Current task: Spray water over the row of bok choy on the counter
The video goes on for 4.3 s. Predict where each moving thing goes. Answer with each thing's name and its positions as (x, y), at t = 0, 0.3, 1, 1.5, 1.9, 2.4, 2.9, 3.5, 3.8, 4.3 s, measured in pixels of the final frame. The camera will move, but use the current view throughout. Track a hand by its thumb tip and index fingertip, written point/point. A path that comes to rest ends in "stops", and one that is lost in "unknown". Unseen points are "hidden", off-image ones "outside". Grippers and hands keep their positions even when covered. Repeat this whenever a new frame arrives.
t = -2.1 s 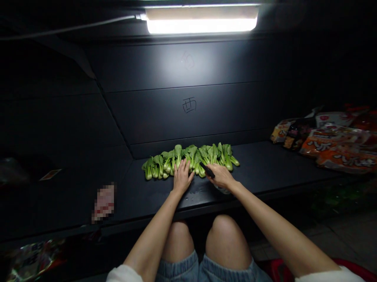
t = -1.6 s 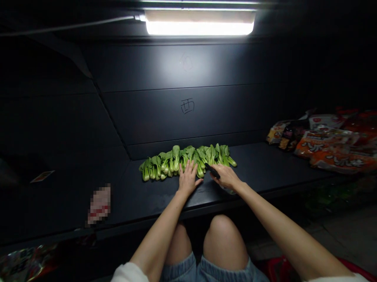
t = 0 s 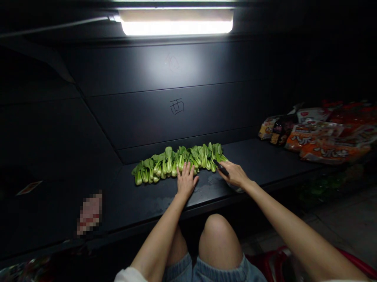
clear spray bottle with black nozzle: (230, 179) (230, 178) (235, 177) (235, 177) (224, 179) (214, 180) (206, 181) (199, 180) (196, 182) (195, 183)
left hand: (197, 176)/(195, 166) (194, 174)/(191, 164) (188, 174)/(186, 164) (188, 174)/(187, 163) (187, 173)/(182, 163) (179, 173)/(178, 163) (175, 176)/(172, 166) stops
right hand: (219, 170)/(218, 167) (218, 170)/(218, 167) (224, 168)/(226, 167) (224, 168)/(225, 167) (212, 170)/(212, 167) (203, 173)/(203, 170) (197, 175)/(196, 171) (189, 175)/(190, 172) (187, 176)/(188, 173) (187, 179)/(186, 175)

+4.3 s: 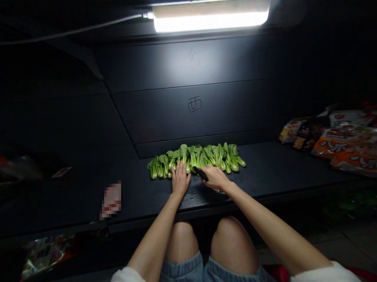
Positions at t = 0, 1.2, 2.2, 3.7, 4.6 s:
clear spray bottle with black nozzle: (210, 183) (201, 182) (193, 185) (179, 186) (195, 184)
left hand: (188, 173)/(186, 162) (179, 172)/(174, 161) (165, 173)/(159, 166) (156, 175)/(155, 167) (164, 173)/(162, 166)
right hand: (202, 177)/(201, 173) (193, 176)/(192, 172) (184, 180)/(184, 175) (170, 183)/(172, 178) (185, 179)/(186, 174)

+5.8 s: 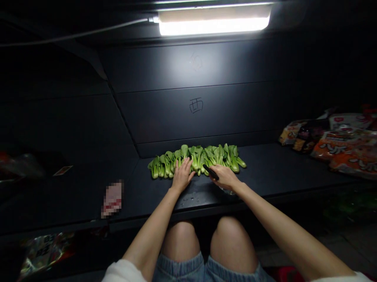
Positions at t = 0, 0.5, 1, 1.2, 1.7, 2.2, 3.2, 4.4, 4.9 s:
clear spray bottle with black nozzle: (220, 182) (226, 181) (230, 181) (232, 182) (237, 182) (241, 182) (250, 181) (255, 181) (260, 179)
left hand: (193, 171)/(193, 161) (200, 171)/(200, 159) (203, 173)/(200, 160) (207, 175)/(208, 163) (206, 175)/(206, 162) (206, 175)/(206, 162) (206, 175)/(206, 162) (218, 175)/(220, 167) (234, 172)/(237, 166)
right hand: (212, 176)/(210, 172) (217, 174)/(215, 170) (220, 173)/(219, 170) (224, 175)/(221, 170) (228, 175)/(225, 171) (229, 172)/(228, 169) (237, 170)/(238, 168) (243, 170)/(242, 168) (248, 169)/(245, 168)

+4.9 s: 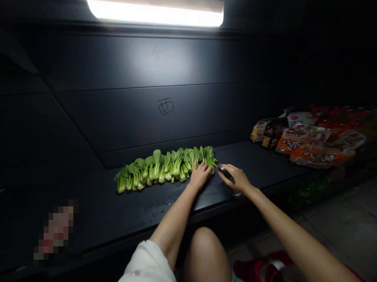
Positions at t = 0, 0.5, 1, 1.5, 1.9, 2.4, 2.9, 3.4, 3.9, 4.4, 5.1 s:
clear spray bottle with black nozzle: (231, 181) (230, 182) (218, 188) (201, 189) (189, 189) (180, 191) (176, 192) (168, 195) (169, 192) (169, 191) (166, 193)
left hand: (210, 174)/(212, 168) (208, 174)/(208, 165) (184, 178)/(186, 169) (160, 183)/(162, 172) (152, 183)/(150, 173) (151, 183)/(143, 171) (145, 183)/(137, 172) (146, 185)/(142, 173) (146, 185)/(143, 174) (145, 183)/(146, 174) (132, 186)/(129, 178)
right hand: (220, 172)/(218, 171) (218, 173)/(218, 172) (207, 179)/(206, 176) (190, 182)/(191, 178) (179, 185)/(180, 181) (168, 186)/(170, 181) (166, 188)/(168, 183) (156, 190)/(156, 183) (157, 188)/(159, 181) (157, 187)/(158, 181) (155, 189)/(157, 183)

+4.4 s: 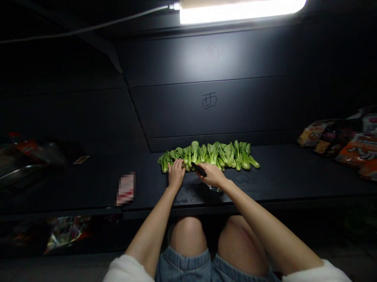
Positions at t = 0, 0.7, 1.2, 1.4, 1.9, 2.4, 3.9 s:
clear spray bottle with black nozzle: (207, 179) (205, 179) (204, 182) (203, 182) (193, 181) (192, 183) (216, 179)
left hand: (183, 168)/(184, 161) (173, 168)/(170, 162) (168, 167)/(166, 162) (166, 168)/(166, 163) (164, 169)/(165, 163) (163, 170)/(165, 163) (169, 169)/(170, 163)
right hand: (197, 172)/(197, 168) (196, 174)/(196, 170) (195, 177)/(194, 173) (195, 178)/(193, 174) (185, 177)/(185, 172) (183, 180)/(184, 175) (207, 173)/(207, 170)

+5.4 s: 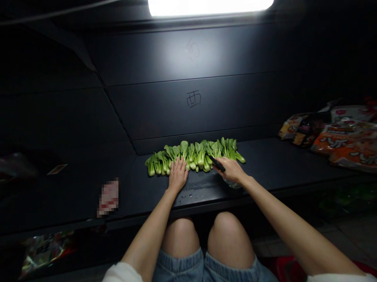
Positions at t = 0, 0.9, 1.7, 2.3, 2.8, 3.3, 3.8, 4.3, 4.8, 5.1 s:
clear spray bottle with black nozzle: (226, 174) (228, 175) (224, 176) (231, 177) (237, 176) (242, 176) (246, 175) (245, 175) (242, 175) (235, 176)
left hand: (187, 170)/(188, 162) (196, 158)/(194, 155) (196, 163)/(196, 156) (195, 168)/(195, 158) stops
right hand: (214, 167)/(214, 162) (217, 167)/(215, 162) (214, 170)/(212, 165) (220, 168)/(217, 164) (225, 167)/(225, 164) (230, 165)/(230, 165) (235, 162)/(236, 164) (235, 163)/(235, 164) (230, 164)/(230, 164) (223, 165)/(223, 165)

